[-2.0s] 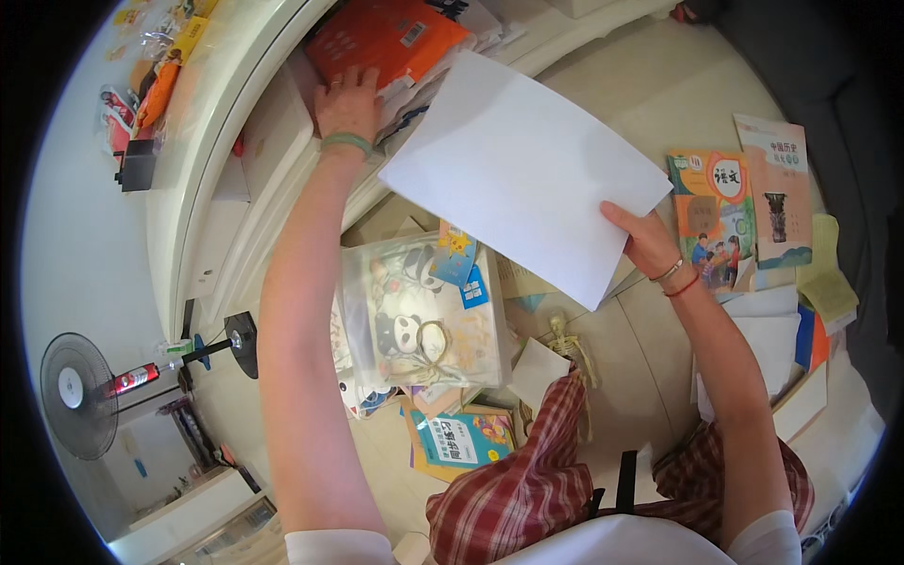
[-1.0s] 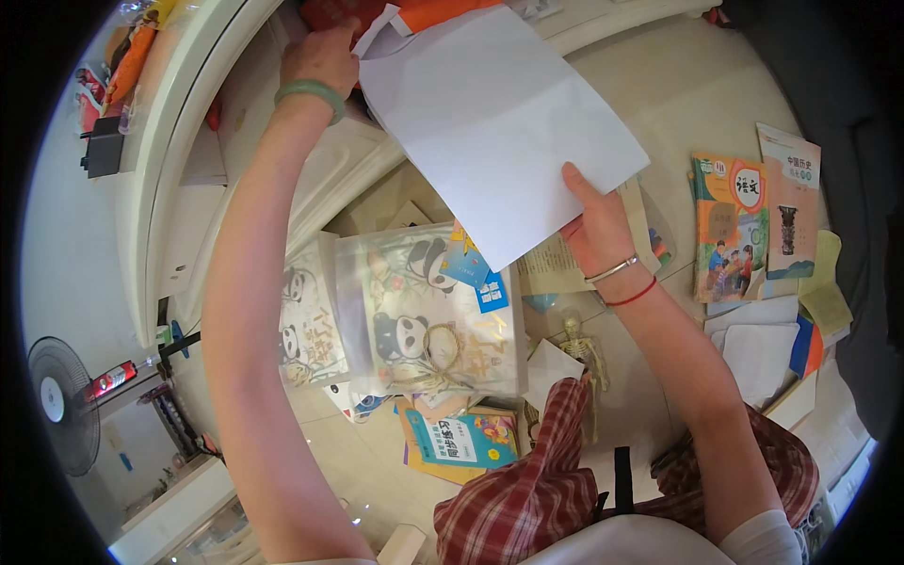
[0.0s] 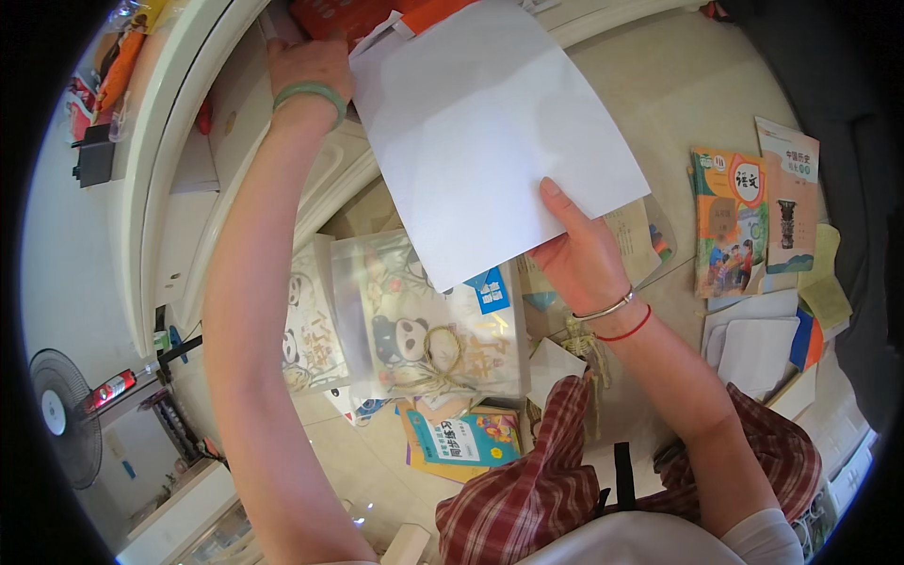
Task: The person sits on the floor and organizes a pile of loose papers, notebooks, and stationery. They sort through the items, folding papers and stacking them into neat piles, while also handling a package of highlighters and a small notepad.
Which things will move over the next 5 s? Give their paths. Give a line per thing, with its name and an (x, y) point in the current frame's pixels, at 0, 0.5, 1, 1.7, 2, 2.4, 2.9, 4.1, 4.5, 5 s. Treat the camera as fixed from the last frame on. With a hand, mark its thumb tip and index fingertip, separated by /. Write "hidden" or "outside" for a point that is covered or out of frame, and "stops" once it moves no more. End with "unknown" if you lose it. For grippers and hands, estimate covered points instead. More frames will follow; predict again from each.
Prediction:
stack of blank white paper: (494, 138) (493, 138) (487, 136) (495, 132) (501, 148) (510, 108) (513, 104) (475, 103) (489, 101) (481, 101)
orange paper ream package: (370, 11) (381, 8) (378, 6) outside (388, 0) outside (383, 5) (376, 2) (383, 11) outside
left hand: (327, 66)/(334, 51) (328, 66)/(336, 62) (350, 71)/(348, 51) (362, 37)/(343, 41) (359, 38)/(347, 40) (358, 40)/(347, 47) (336, 70)/(346, 34) (353, 72)/(348, 71) (365, 61)/(352, 53) (364, 64)/(353, 54)
right hand: (555, 180)/(534, 166) (554, 185)/(539, 167) (541, 186)/(523, 172) (562, 181)/(544, 177) (606, 188)/(586, 180) (609, 135)/(589, 132) (593, 131)/(571, 127) (519, 137)/(515, 140) (546, 119)/(540, 134) (529, 136)/(511, 129)

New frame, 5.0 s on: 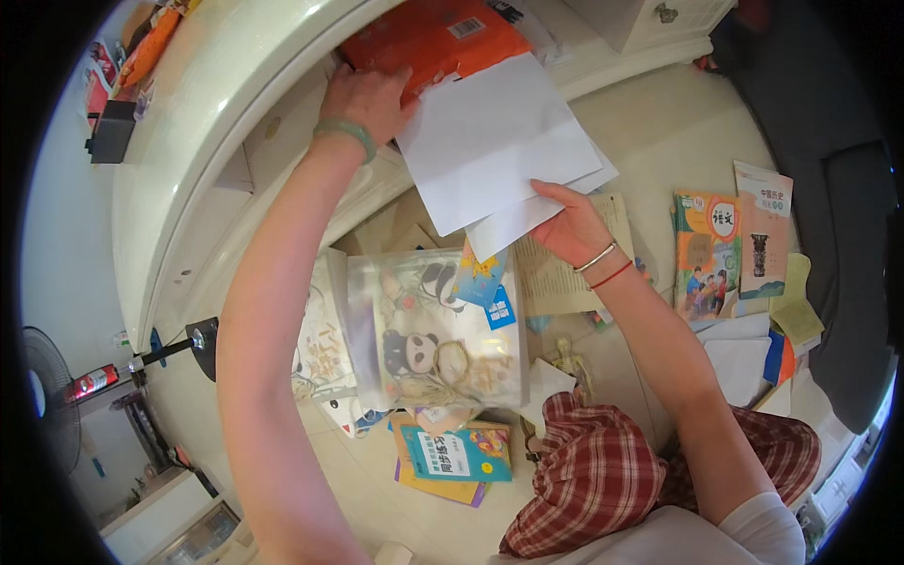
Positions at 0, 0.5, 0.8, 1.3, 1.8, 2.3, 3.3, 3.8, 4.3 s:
stack of blank white paper: (501, 144) (504, 147) (503, 147) (511, 158) (568, 209) (632, 263) (583, 210) (549, 255) (532, 257)
left hand: (402, 96)/(392, 85) (394, 94)/(386, 91) (396, 92)/(389, 91) (411, 92)/(397, 79) (515, 226)/(509, 199) (585, 297)/(587, 273) (547, 252)/(538, 238) (554, 254)/(548, 233) (519, 240)/(508, 217)
right hand: (540, 178)/(524, 170) (558, 179)/(537, 166) (565, 170)/(541, 156) (553, 207)/(535, 195) (607, 305)/(591, 278) (662, 280)/(674, 230) (641, 278)/(640, 242) (581, 295)/(583, 242) (572, 327)/(592, 248)

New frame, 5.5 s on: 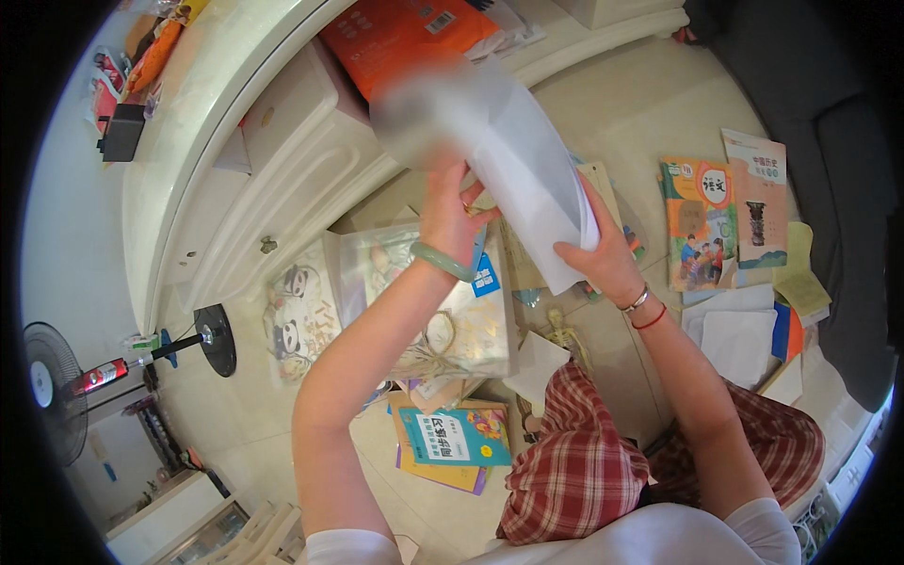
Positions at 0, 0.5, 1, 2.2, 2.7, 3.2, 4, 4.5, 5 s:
stack of blank white paper: (517, 162) (529, 148) (467, 140) (470, 122) (472, 115) (489, 120) (484, 116) (452, 83) (435, 85)
left hand: (468, 152)/(461, 143) (404, 76)/(401, 54) (374, 54)/(367, 45) (388, 50)/(368, 58) (378, 62)/(369, 40) (423, 86)/(416, 59) (453, 91)/(444, 71) (387, 86)/(383, 72) (390, 87)/(398, 75)
right hand: (563, 247)/(578, 175) (558, 235)/(576, 174) (518, 213)/(519, 160) (540, 106)/(529, 105) (566, 87)/(541, 82) (517, 145)/(509, 134) (520, 147)/(506, 147) (468, 96)/(466, 107) (443, 50)/(435, 56)

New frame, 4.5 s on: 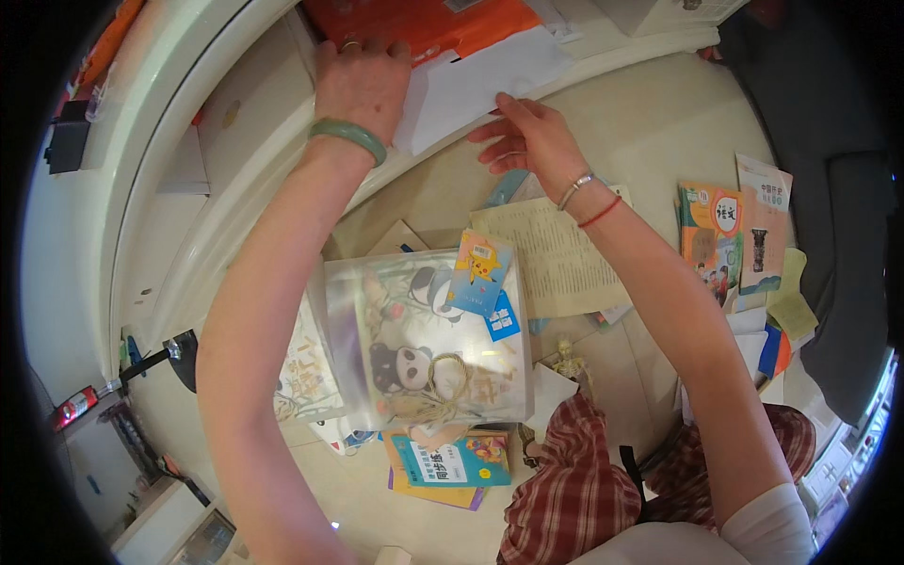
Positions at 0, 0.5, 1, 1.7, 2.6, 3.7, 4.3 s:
stack of blank white paper: (477, 78) (454, 78) (432, 79) (432, 79) hidden hidden hidden
orange paper ream package: (421, 24) (415, 24) (543, 37) stops
small Pikachu notepad: (479, 273) (479, 273) (479, 273) (484, 269) (742, 359) (754, 389) (755, 386)
left hand: (393, 74)/(388, 55) (398, 76)/(409, 61) (428, 152)/(458, 130) (497, 272)/(473, 213) (721, 388)/(725, 348) (725, 379)/(718, 378) (720, 376)/(715, 375)
right hand: (498, 98)/(490, 110) (467, 34)/(453, 41) (545, 212)/(533, 218) (629, 359)/(623, 352) (737, 368)/(724, 343) (764, 360)/(738, 352) (761, 356)/(733, 350)

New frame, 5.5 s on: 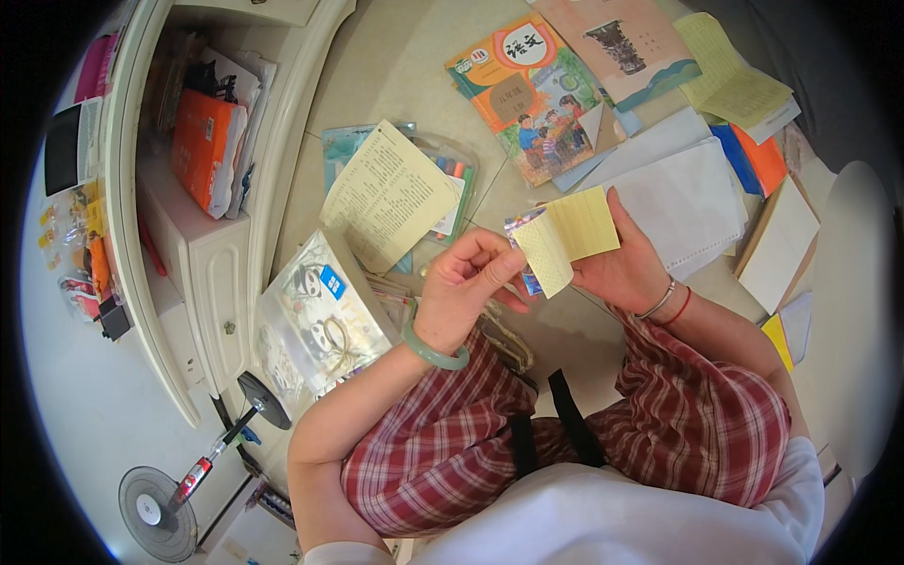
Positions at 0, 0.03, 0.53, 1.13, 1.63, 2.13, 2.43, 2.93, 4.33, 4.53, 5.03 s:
small Pikachu notepad: (562, 237) (561, 238) (576, 236) (754, 196) (791, 156) hidden hidden hidden hidden hidden hidden
yellowish printed booklet: (388, 195) (388, 195) (388, 195) (388, 195) (388, 195) (384, 189) (397, 150) (517, 246) (536, 232) (550, 239) (549, 243)
left hand: (513, 253)/(512, 261) (511, 251)/(510, 259) (517, 270)/(522, 255) (532, 298)/(556, 270) (508, 297)/(529, 281) (406, 241)/(401, 196) (384, 205)/(383, 191) (464, 221)/(470, 224) (532, 237)/(537, 241) (541, 250)/(539, 255) (477, 242)/(483, 243)
right hand: (613, 189)/(548, 201) (612, 189)/(549, 200) (609, 223)/(567, 216) (760, 206)/(750, 194) (633, 212)/(618, 214) (565, 266)/(557, 273) (570, 232)/(561, 235) (607, 178)/(573, 188) (555, 260)/(562, 203) (563, 253)/(556, 209) (621, 222)/(603, 212)

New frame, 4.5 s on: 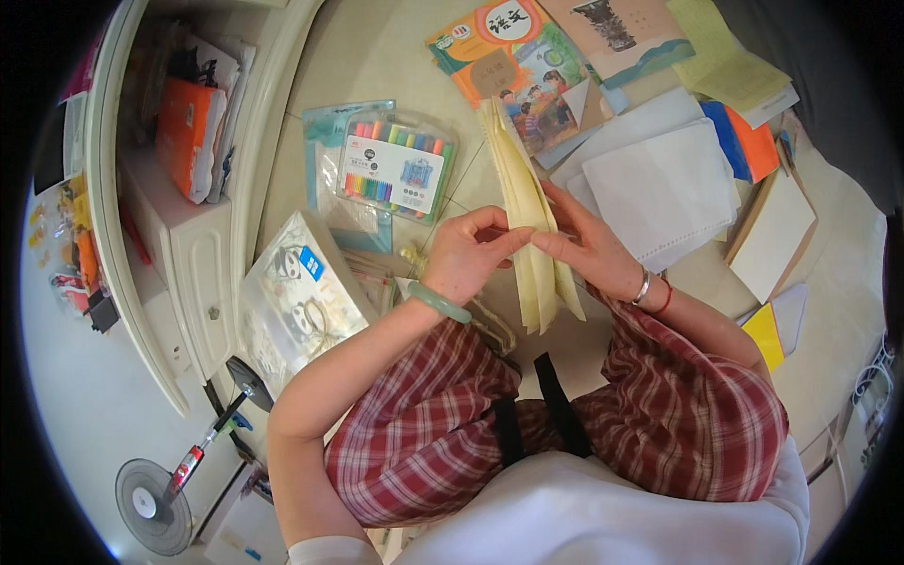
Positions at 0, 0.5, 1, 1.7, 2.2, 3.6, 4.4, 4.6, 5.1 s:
yellowish printed booklet: (530, 219) (530, 224) (503, 189) (508, 168) (512, 195) (550, 190) (539, 166) (539, 165) (607, 163)
left hand: (522, 230)/(520, 236) (454, 222)/(460, 223) (393, 188)/(419, 187) (356, 190)/(367, 180) (432, 267)/(476, 250) (436, 212)/(423, 192) (393, 178)/(375, 152) (391, 177)/(376, 153) (439, 204)/(438, 195)
right hand: (544, 233)/(538, 187) (607, 203)/(589, 192) (622, 190)/(603, 181) (635, 183)/(623, 174) (579, 204)/(579, 138) (615, 223)/(612, 197) (607, 235)/(595, 205) (607, 235)/(593, 206) (663, 232)/(661, 214)

